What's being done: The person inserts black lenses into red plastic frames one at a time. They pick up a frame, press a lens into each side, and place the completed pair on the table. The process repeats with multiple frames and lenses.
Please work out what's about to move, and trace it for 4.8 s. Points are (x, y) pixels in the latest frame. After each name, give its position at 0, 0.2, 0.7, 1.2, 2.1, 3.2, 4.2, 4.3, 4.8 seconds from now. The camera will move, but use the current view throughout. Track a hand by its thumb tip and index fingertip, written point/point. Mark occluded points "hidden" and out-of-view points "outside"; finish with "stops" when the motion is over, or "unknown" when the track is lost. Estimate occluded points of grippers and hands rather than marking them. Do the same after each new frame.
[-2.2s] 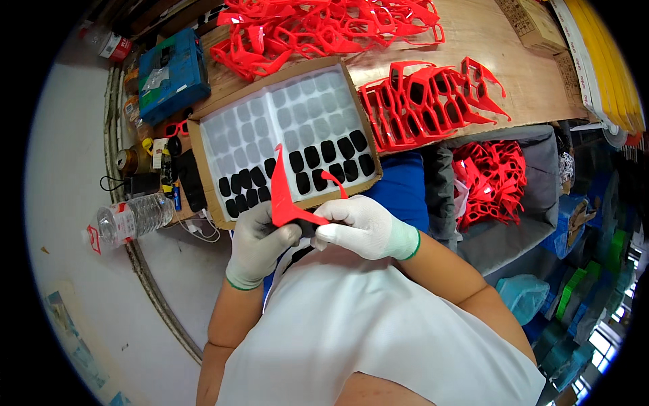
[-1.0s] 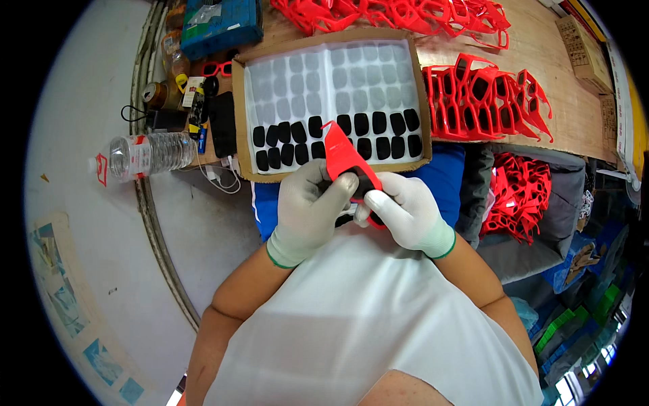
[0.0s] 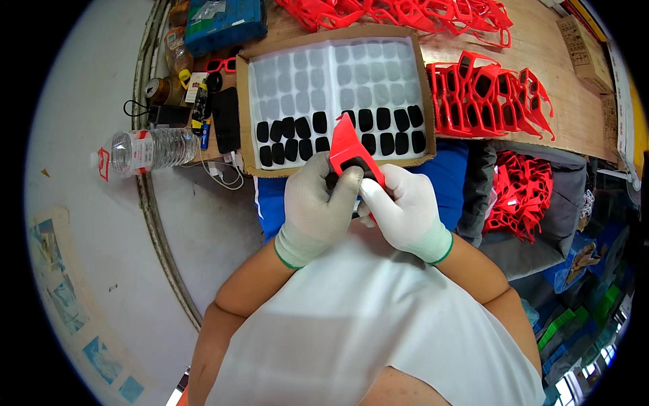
red sunglasses frame: (357, 167) (348, 156) (358, 159) (518, 107) stops
red sunglasses frame: hidden hidden hidden hidden (307, 14) (369, 128) (395, 157) (395, 158) (389, 156)
black lens: (350, 118) (350, 118) (350, 118) (350, 118) (350, 118) (382, 138) (400, 165) (400, 166) (392, 164)
left hand: (354, 170)/(351, 169) (347, 168)/(345, 162) (349, 171)/(352, 141) (365, 152)/(365, 144) (291, 3)/(295, 4) (355, 158)/(359, 145) (381, 181)/(390, 176) (381, 180)/(389, 175) (375, 178)/(382, 176)
right hand: (364, 181)/(365, 196) (360, 178)/(364, 188) (387, 174)/(386, 178) (518, 103)/(522, 95) (391, 142)/(389, 130) (391, 154)/(389, 135) (415, 159)/(398, 167) (414, 158)/(398, 166) (406, 158)/(390, 162)

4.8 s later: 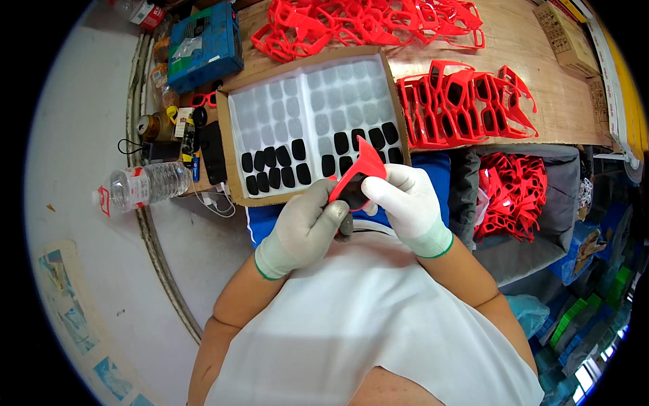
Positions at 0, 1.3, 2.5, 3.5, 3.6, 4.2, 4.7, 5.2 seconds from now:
red sunglasses frame: (353, 183) (347, 184) (359, 185) (350, 197) (351, 192) (352, 189) (388, 161) (357, 191)
black lens: (354, 192) (347, 196) (360, 197) (352, 206) (352, 199) (375, 207) (396, 190) (375, 231)
black lens: (298, 149) (298, 149) (298, 149) (298, 149) (298, 149) (296, 147) (297, 165) (351, 193)
left hand: (341, 205)/(350, 202) (334, 208)/(340, 199) (355, 209)/(353, 202) (343, 217)/(340, 201) (344, 216)/(342, 201) (307, 149)/(294, 136) (308, 163)/(301, 156) (340, 193)/(346, 179)
right hand: (367, 184)/(355, 189) (359, 192)/(350, 191) (366, 196)/(369, 198) (351, 212)/(346, 207) (351, 212)/(349, 205) (392, 216)/(381, 209) (403, 200)/(383, 165) (368, 209)/(355, 204)

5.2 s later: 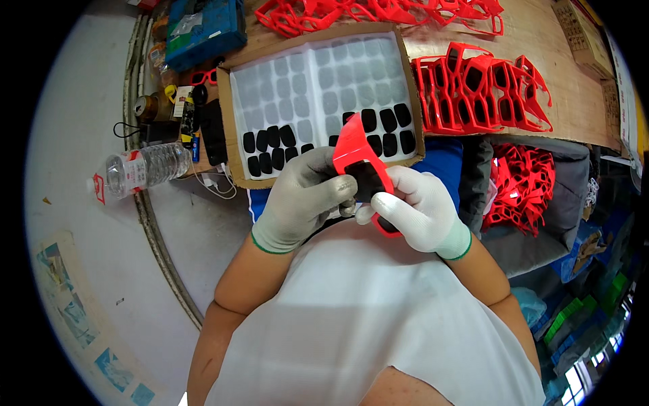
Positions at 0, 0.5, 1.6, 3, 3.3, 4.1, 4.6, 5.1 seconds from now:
red sunglasses frame: (369, 178) (364, 170) (370, 169) (349, 160) (331, 161) (531, 85) (534, 96) (534, 96)
red sunglasses frame: hidden hidden hidden hidden hidden (264, 23) (276, 133) (298, 155)
black lens: (363, 180) (364, 176) (370, 177) (347, 166) (333, 171) hidden hidden hidden
black lens: (334, 142) (334, 142) (334, 142) (334, 142) (334, 142) (334, 142) (340, 155) (349, 174)
left hand: (351, 180)/(357, 164) (352, 174)/(358, 163) (360, 178)/(365, 171) (342, 172)/(342, 160) (320, 170)/(324, 141) (259, 13)/(255, 13) (283, 130)/(258, 87) (299, 174)/(305, 156)
right hand: (380, 199)/(366, 192) (379, 189)/(364, 188) (384, 187)/(367, 179) (360, 183)/(364, 195) (368, 215)/(331, 165) (531, 98)/(541, 91) (332, 150)/(331, 145) (352, 174)/(349, 156)

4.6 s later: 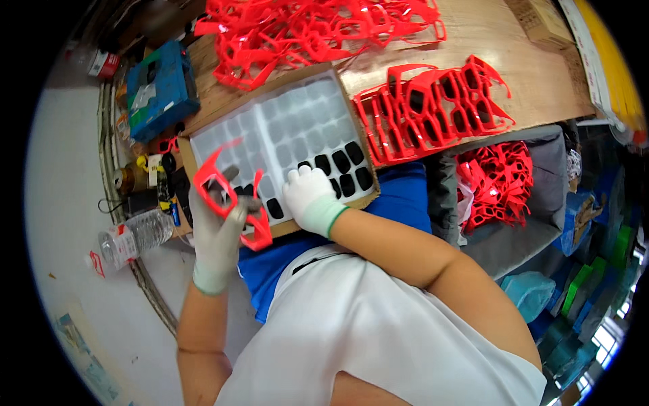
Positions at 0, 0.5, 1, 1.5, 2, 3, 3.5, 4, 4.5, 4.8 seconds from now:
red sunglasses frame: (233, 206) (257, 221) (304, 219) (315, 232) (314, 228) (317, 234) (317, 239) (310, 234) (312, 243) (312, 240)
black lens: (298, 212) (302, 230) (310, 226) (319, 232) (317, 234) (319, 239) (321, 246) (314, 240) stops
left hand: (237, 203)/(209, 165) (261, 239)/(264, 219) (301, 242)/(311, 231) (308, 249)/(321, 233) (307, 246)/(315, 241) (306, 257)/(319, 238) (306, 261)/(319, 247) (305, 253)/(310, 235) (304, 257)/(317, 245) (304, 256)/(312, 248)
right hand: (295, 200)/(294, 195) (308, 229)/(301, 214) (325, 224)/(323, 202) (327, 225)/(317, 226) (328, 233)/(319, 232) (330, 236)/(315, 232) (332, 242)/(316, 242) (323, 240)/(314, 238) (328, 240)/(310, 241) (326, 247)/(313, 243)

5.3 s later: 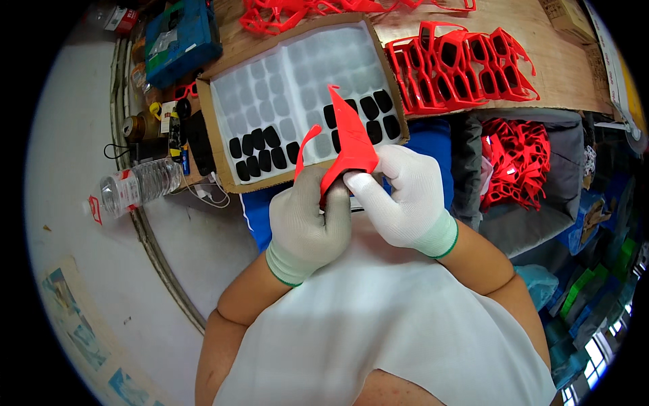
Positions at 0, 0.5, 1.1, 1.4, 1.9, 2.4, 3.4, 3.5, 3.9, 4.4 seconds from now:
red sunglasses frame: (345, 164) (341, 169) (344, 127) (284, 110) (340, 163) (329, 163) (330, 164) (331, 164) (326, 169) (325, 174)
black lens: (343, 181) (343, 172) (293, 134) (270, 118) (301, 137) (335, 158) (338, 159) (338, 159) (332, 165) (332, 170)
left hand: (341, 183)/(337, 175) (336, 201)/(336, 174) (330, 159)/(316, 122) (273, 137)/(272, 130) (327, 164)/(332, 151) (321, 168)/(321, 152) (334, 171)/(327, 163) (334, 173)/(330, 169) (325, 181)/(323, 168) (320, 177)/(320, 168)
right hand: (352, 175)/(359, 177) (355, 170)/(352, 176) (336, 177)/(331, 147) (364, 242)/(334, 205) (350, 150)/(333, 139) (353, 170)/(340, 167) (346, 168)/(348, 175) (343, 169)/(349, 177) (340, 176)/(348, 186) (335, 181)/(351, 187)

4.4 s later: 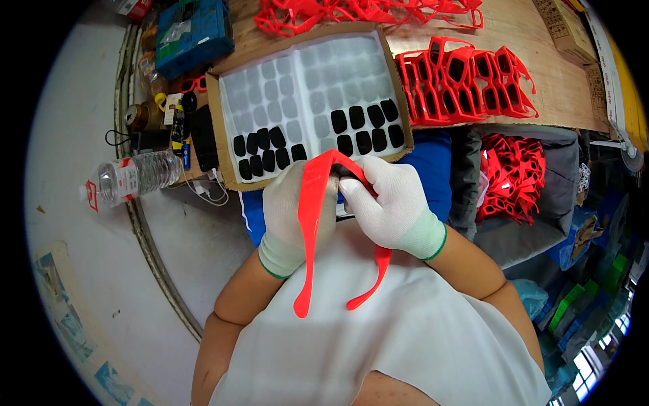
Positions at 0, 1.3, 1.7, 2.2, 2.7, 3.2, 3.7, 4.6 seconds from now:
red sunglasses frame: (335, 175) (319, 171) (321, 179) (290, 111) (332, 117) (400, 118) (383, 142) (370, 167)
black lens: (342, 172) (323, 167) (321, 167) (318, 136) (358, 149) (397, 158) (381, 177) (376, 206)
black lens: (298, 153) (298, 153) (298, 153) (298, 153) (298, 153) (298, 153) (291, 172) (356, 168)
left hand: (330, 178)/(330, 169) (314, 174)/(319, 162) (308, 171)/(312, 165) (293, 159)/(298, 133) (288, 169)/(285, 162) (296, 165)/(287, 147) (277, 168)/(275, 153) (355, 317)/(368, 282)
right hand: (344, 182)/(359, 190) (336, 183)/(339, 180) (349, 184)/(334, 178) (356, 166)/(337, 145) (374, 158)/(353, 161) (401, 161)/(381, 130) (391, 177)/(367, 135) (367, 178)/(361, 161)

